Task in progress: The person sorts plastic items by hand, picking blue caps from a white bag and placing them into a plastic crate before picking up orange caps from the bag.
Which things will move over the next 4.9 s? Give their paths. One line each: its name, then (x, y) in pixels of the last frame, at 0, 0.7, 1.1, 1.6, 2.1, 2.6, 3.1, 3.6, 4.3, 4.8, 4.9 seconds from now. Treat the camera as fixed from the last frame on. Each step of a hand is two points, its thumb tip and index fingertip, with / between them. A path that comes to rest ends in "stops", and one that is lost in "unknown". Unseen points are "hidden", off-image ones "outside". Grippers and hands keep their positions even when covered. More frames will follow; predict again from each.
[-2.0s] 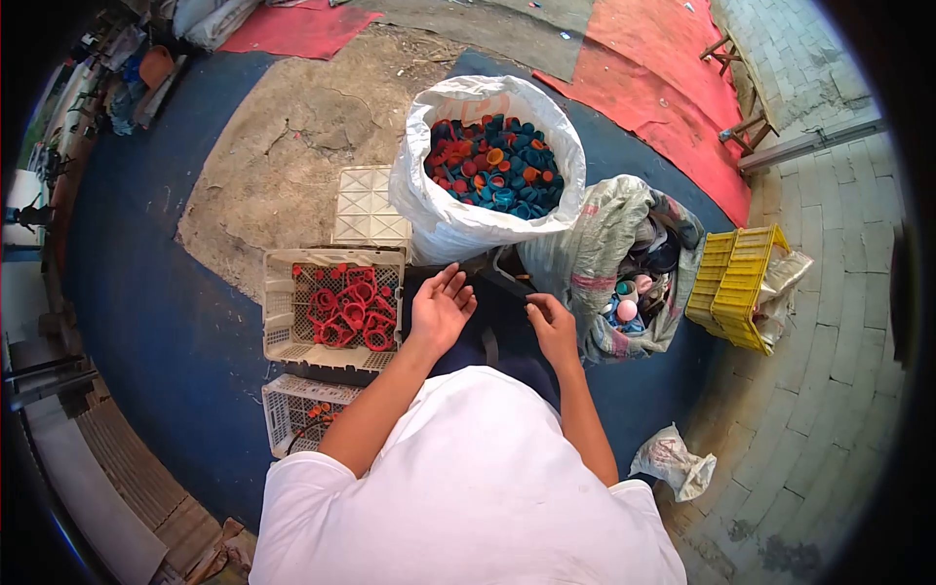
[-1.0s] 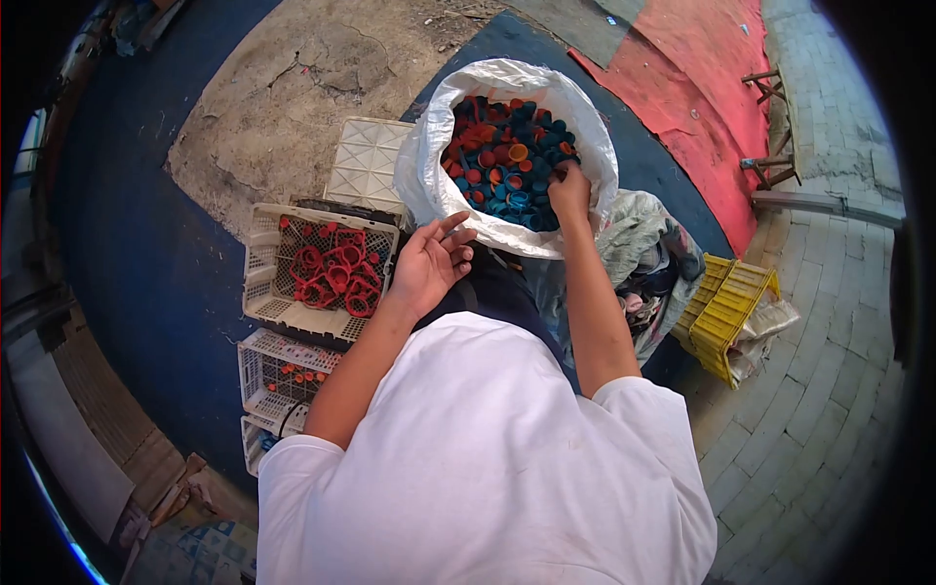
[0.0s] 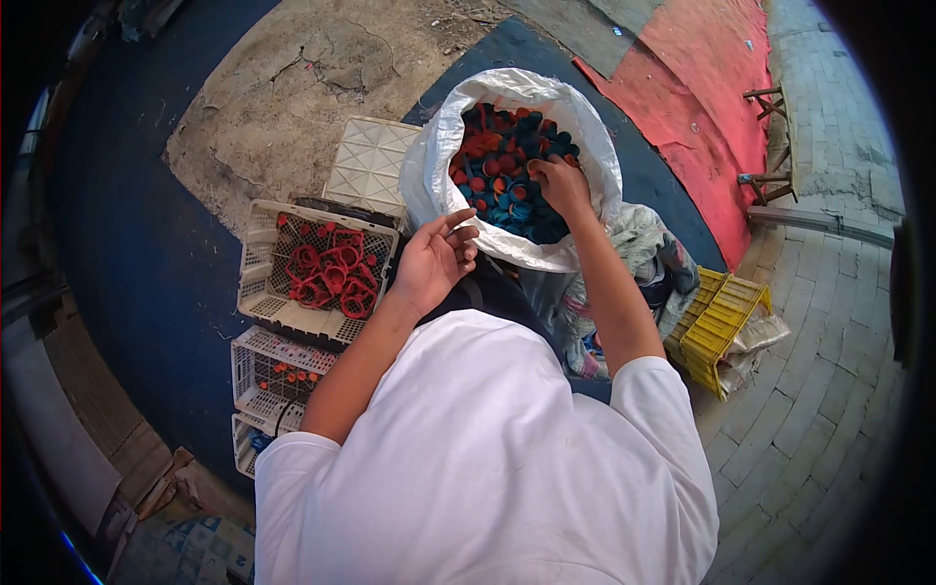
yellow-orange bottle cap: hidden (509, 201) (504, 198) (482, 205) (468, 204) (465, 204) (464, 209) (465, 208) (455, 211) (448, 209) (445, 208)
small orange bottle cap: hidden (516, 216) (499, 221) (476, 228) (460, 229) (455, 229) (454, 235) (456, 233) (448, 236) (440, 234) (439, 233)
red-orange bottle cap: hidden hidden hidden hidden hidden hidden hidden (521, 183) (440, 212) (432, 212) (430, 212)
left hand: (439, 218)/(472, 213) (493, 179)/(511, 175) (479, 174)/(513, 165) (457, 184)/(484, 166) (438, 185)/(464, 163) (433, 185)/(462, 164) (433, 189)/(461, 170) (435, 190)/(466, 169) (425, 191)/(453, 173) (417, 191)/(443, 170) (415, 191)/(440, 168)
right hand: (533, 175)/(533, 168) (523, 226)/(525, 212) (505, 239)/(507, 214) (559, 184)/(557, 170) (553, 191)/(554, 181) (545, 191)/(543, 185) (521, 194)/(526, 189) (524, 189)/(524, 176) (521, 169)/(519, 160) (497, 192)/(504, 182) (500, 188)/(507, 179)

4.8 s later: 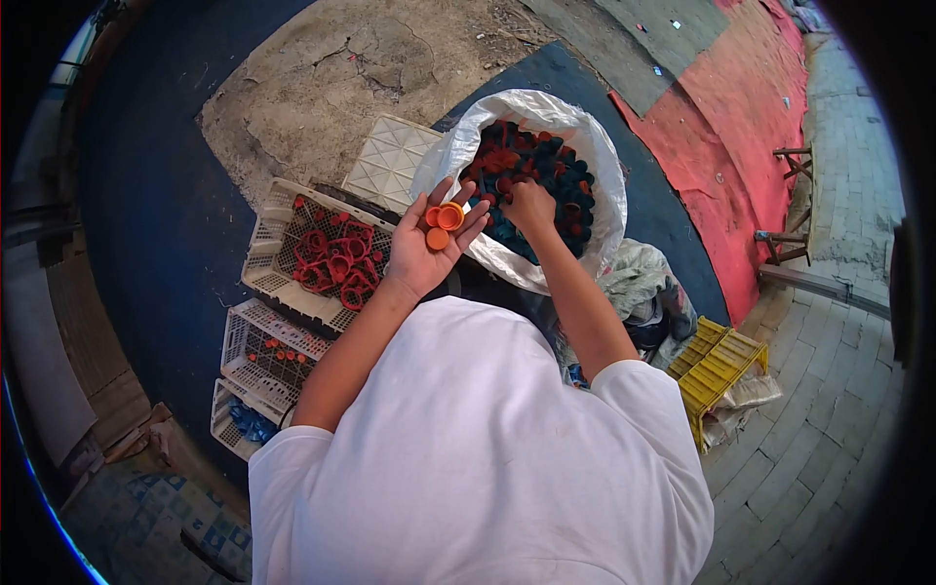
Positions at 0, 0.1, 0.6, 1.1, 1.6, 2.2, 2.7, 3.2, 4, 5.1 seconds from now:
yellow-orange bottle cap: (450, 216) (448, 216) (459, 207) (502, 206) (518, 203) hidden hidden hidden hidden hidden
small orange bottle cap: (437, 238) (436, 238) (445, 228) (485, 221) (500, 218) (487, 222) (476, 225) (464, 231) (456, 232) (448, 236)
red-orange bottle cap: (433, 216) (432, 216) (443, 205) (486, 201) (506, 198) (488, 198) (472, 197) (461, 204) (451, 204) (444, 209)
large bright orange cap: hidden hidden (547, 194) (563, 235) (548, 225) (492, 213) (487, 207) (476, 213) (466, 213) (459, 217)
left hand: (422, 195)/(450, 178) (421, 194)/(448, 176) (433, 184)/(461, 169) (484, 179)/(512, 177) (494, 175)/(526, 173) (490, 186)/(516, 175) (468, 178)/(491, 177) (454, 184)/(478, 182) (444, 187)/(470, 183) (436, 191)/(462, 187)
right hand: (505, 209)/(514, 201) (509, 206)/(517, 198) (558, 192)/(550, 197) (570, 206)/(558, 205) (550, 194)/(542, 190) (475, 207)/(477, 179) (579, 178)/(578, 174) (573, 180)/(582, 177) (513, 194)/(527, 188) (532, 196)/(537, 195)

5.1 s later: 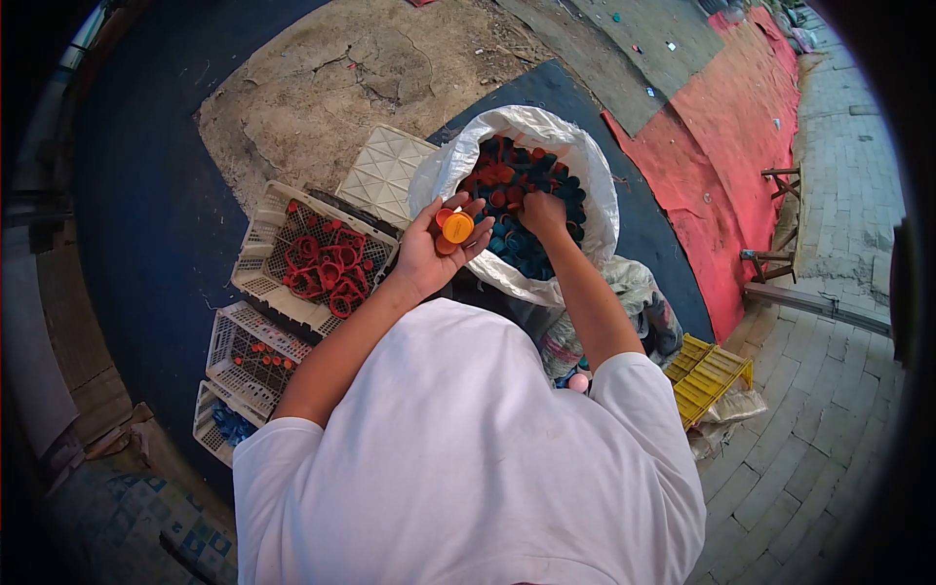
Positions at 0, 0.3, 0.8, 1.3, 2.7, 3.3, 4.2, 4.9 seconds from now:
small orange bottle cap: (446, 244) (446, 244) (446, 241) hidden (478, 215) (496, 211) (483, 218) (485, 233)
red-orange bottle cap: (443, 218) (443, 218) (442, 215) hidden (479, 188) (496, 184) (485, 189) hidden
large bright orange cap: (458, 227) (457, 227) (457, 224) hidden (492, 200) (510, 193) (499, 199) (494, 207)
deep orange bottle cap: hidden hidden hidden hidden (568, 197) (516, 210) hidden (504, 241)
right hand: (525, 211)/(530, 210) (527, 207)/(533, 202) (530, 195)/(536, 191) (551, 188)/(551, 187) (574, 206)/(572, 196) (548, 214)/(551, 194) (511, 217)/(516, 192) (561, 208)/(536, 173)

